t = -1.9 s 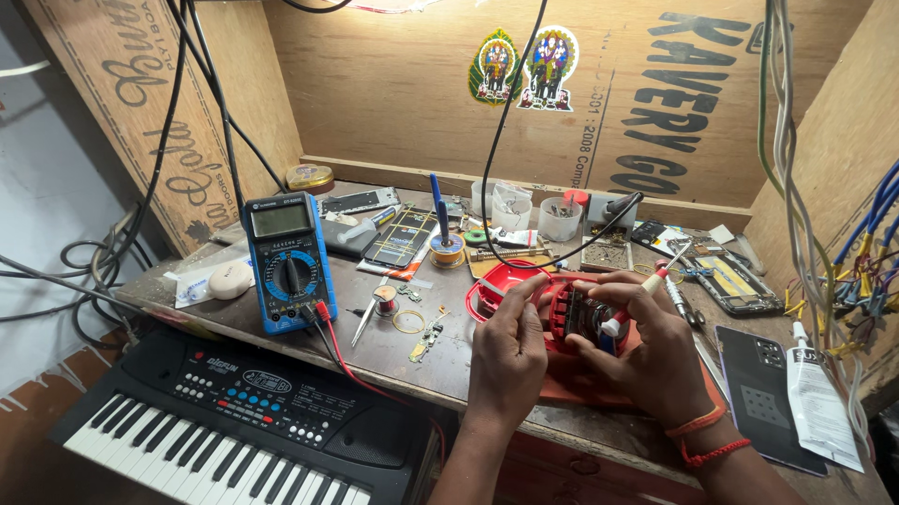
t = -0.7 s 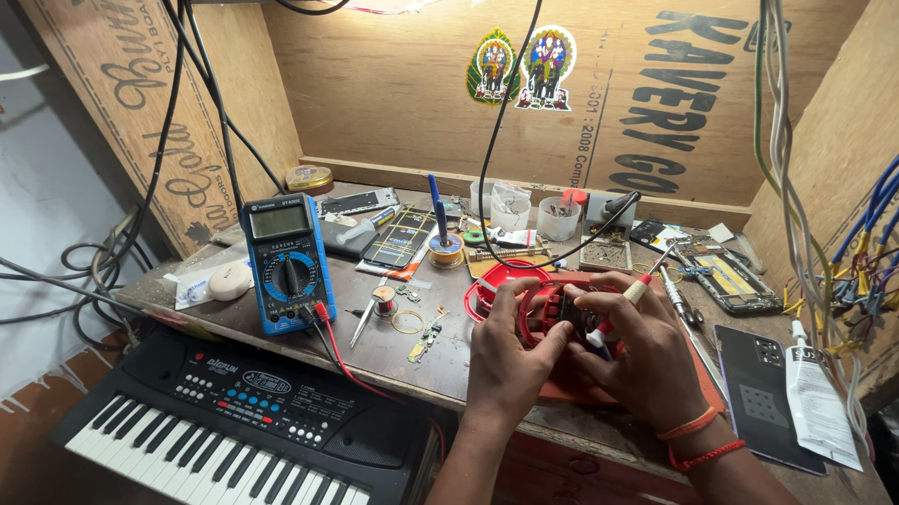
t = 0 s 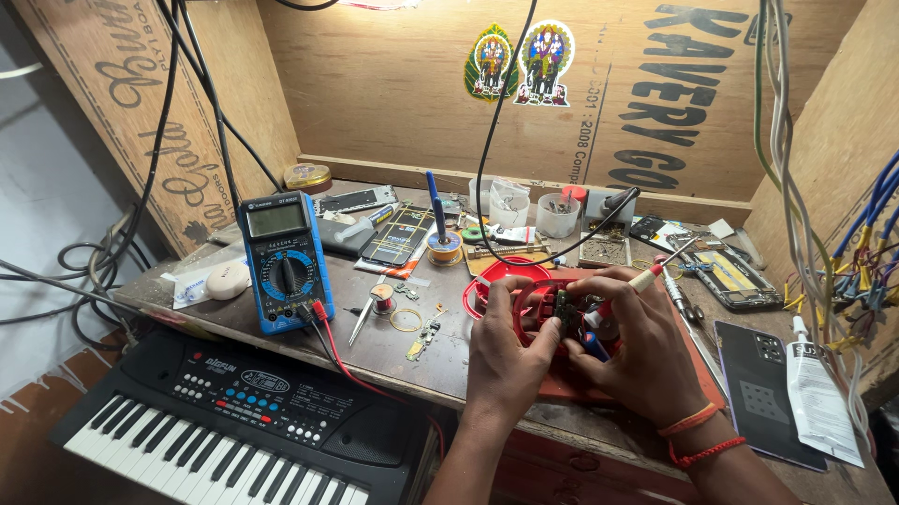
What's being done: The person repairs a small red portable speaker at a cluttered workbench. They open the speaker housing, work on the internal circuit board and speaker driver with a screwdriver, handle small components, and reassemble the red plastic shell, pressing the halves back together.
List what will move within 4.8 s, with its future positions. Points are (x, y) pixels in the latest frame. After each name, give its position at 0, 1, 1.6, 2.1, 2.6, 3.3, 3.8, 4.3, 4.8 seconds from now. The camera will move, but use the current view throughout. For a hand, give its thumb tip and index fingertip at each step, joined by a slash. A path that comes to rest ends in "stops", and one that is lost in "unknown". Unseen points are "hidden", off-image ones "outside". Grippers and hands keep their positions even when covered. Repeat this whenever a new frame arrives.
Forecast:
left hand: (554, 319)/(527, 282) (542, 310)/(541, 269) (538, 327)/(535, 265) (539, 326)/(536, 264) (543, 327)/(535, 266) (552, 330)/(542, 266) stops

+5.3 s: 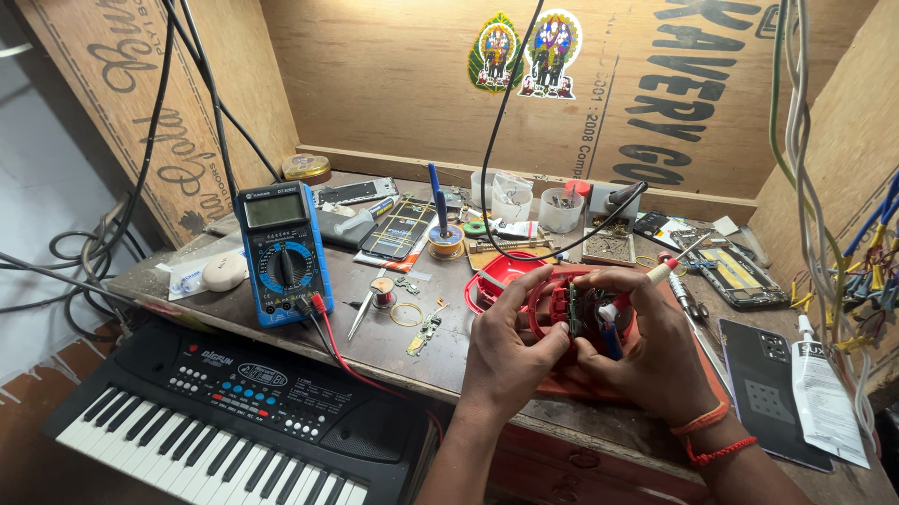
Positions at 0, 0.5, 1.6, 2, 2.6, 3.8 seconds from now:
left hand: (559, 328)/(547, 268) (561, 328)/(549, 268) (555, 330)/(548, 270) (556, 329)/(548, 270) (550, 318)/(552, 283) (545, 313)/(555, 286)

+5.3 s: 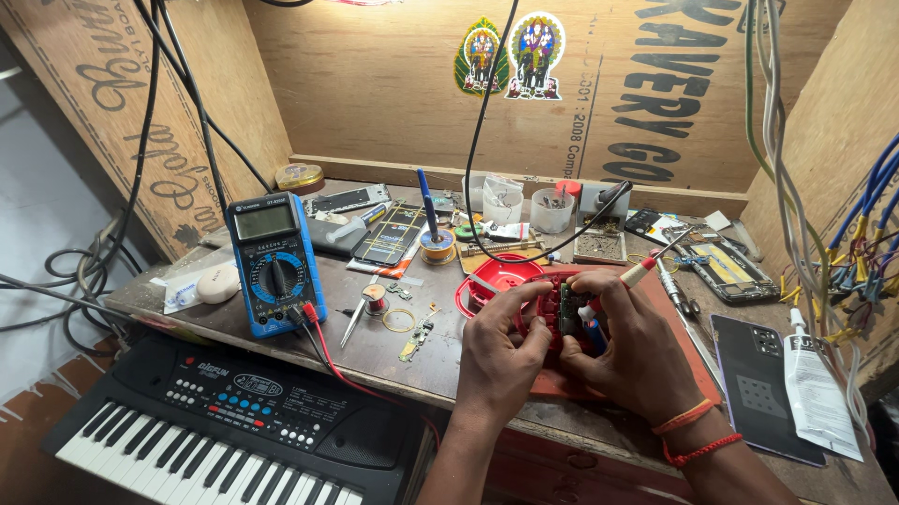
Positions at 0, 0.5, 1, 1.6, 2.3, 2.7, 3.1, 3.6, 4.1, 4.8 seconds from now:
red and cream screwdriver: (635, 274) (637, 272) (634, 275) (633, 274) (633, 275) (629, 276) (634, 277) (642, 270) (645, 271) (674, 267)
left hand: (539, 320)/(548, 283) (538, 318)/(547, 286) (540, 319)/(548, 283) (541, 318)/(551, 280) (546, 328)/(548, 287) (543, 325)/(539, 276) (546, 324)/(529, 271) stops
right hand: (565, 341)/(581, 284) (564, 339)/(579, 284) (564, 340)/(576, 285) (563, 340)/(578, 284) (563, 341)/(578, 282) (566, 340)/(576, 290) (568, 337)/(578, 288) (566, 343)/(580, 281) (573, 340)/(582, 278) (611, 321)/(610, 267)

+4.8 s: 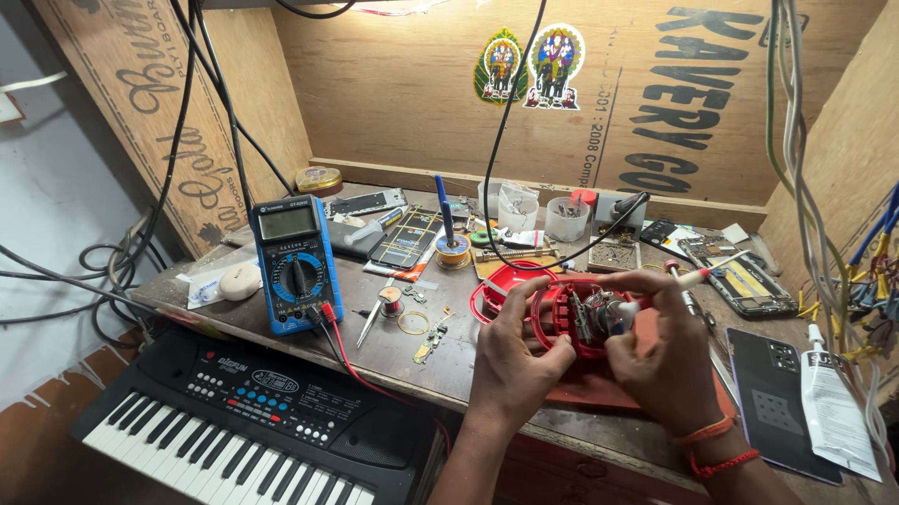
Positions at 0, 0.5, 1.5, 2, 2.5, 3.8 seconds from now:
red and cream screwdriver: (690, 279) (680, 304) (674, 302) (687, 299) (685, 301) (708, 304)
left hand: (565, 340)/(546, 276) (558, 341)/(542, 282) (556, 340)/(569, 291) (564, 336)/(576, 321) (586, 348)/(576, 328) (577, 340)/(564, 330)
right hand: (625, 331)/(625, 278) (654, 285)/(653, 277) (628, 313)/(640, 287) (639, 303)/(653, 285) (638, 300)/(649, 291) (745, 274)/(685, 297)

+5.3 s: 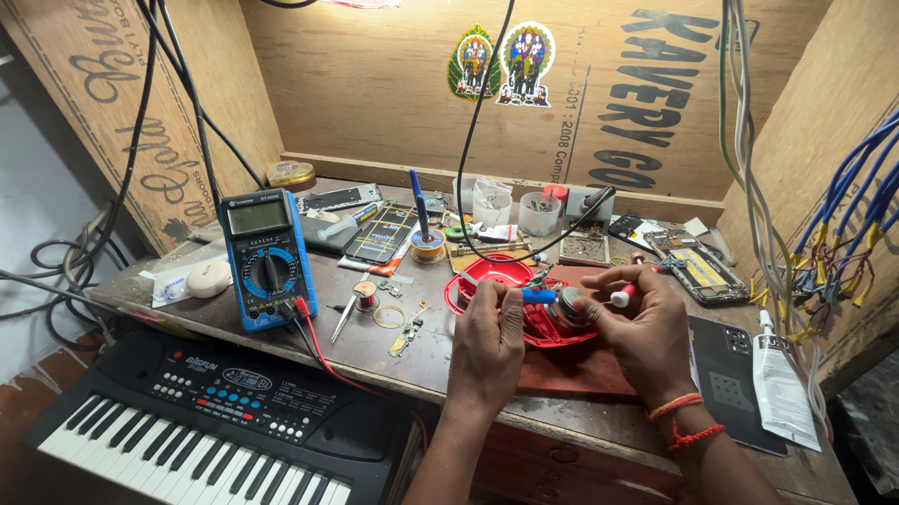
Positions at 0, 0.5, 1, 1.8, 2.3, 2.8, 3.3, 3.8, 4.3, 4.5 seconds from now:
red and cream screwdriver: (625, 293) (614, 294) (626, 289) (664, 274) (684, 282) (700, 292) (683, 296) (621, 304) (609, 311) (623, 305)
left hand: (518, 287)/(511, 305) (519, 289)/(515, 307) (510, 289)/(511, 303) (553, 328)/(515, 279) (540, 344)/(533, 277) (536, 347)/(543, 284) (534, 349)/(540, 292) (531, 340)/(532, 295) (540, 331)/(517, 304) (547, 332)/(525, 307)
right hand: (580, 302)/(596, 283) (576, 309)/(588, 285) (593, 291)/(601, 275) (665, 264)/(640, 257) (668, 267)/(657, 268) (677, 275)/(655, 295) (658, 268)/(643, 264) (583, 290)/(589, 290) (556, 338)/(582, 268) (557, 322)/(601, 262)

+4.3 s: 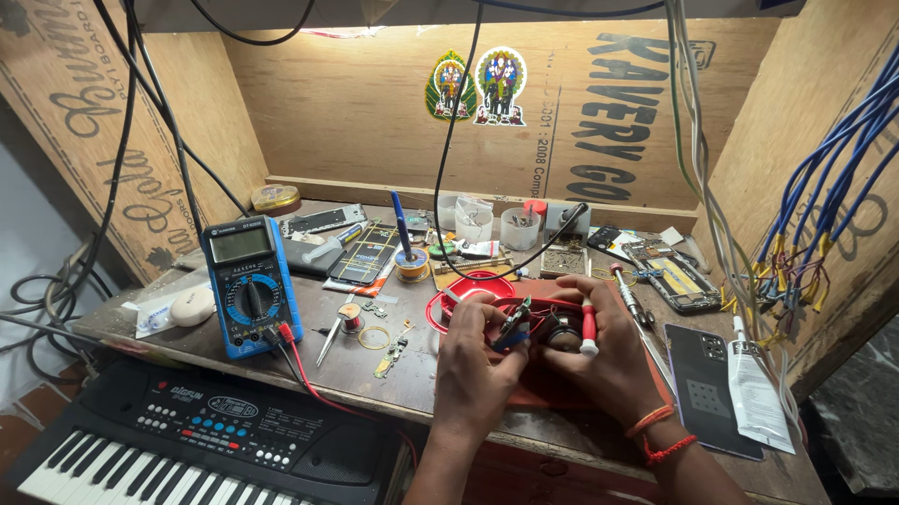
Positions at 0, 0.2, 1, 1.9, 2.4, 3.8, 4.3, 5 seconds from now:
red and cream screwdriver: (589, 323) (601, 316) (582, 331) (588, 309) (583, 318) (601, 313) (604, 309) (608, 306)
left hand: (523, 345)/(499, 319) (529, 345)/(507, 322) (536, 331)/(511, 327) (513, 317)/(511, 341) (540, 331)/(507, 317) (511, 300)/(507, 274) stops
right hand: (539, 351)/(561, 282) (539, 336)/(579, 275) (542, 351)/(552, 292) (530, 353)/(560, 278) (534, 351)/(558, 276) (560, 315)/(561, 284) (566, 309)/(564, 283) (574, 303)/(569, 279)

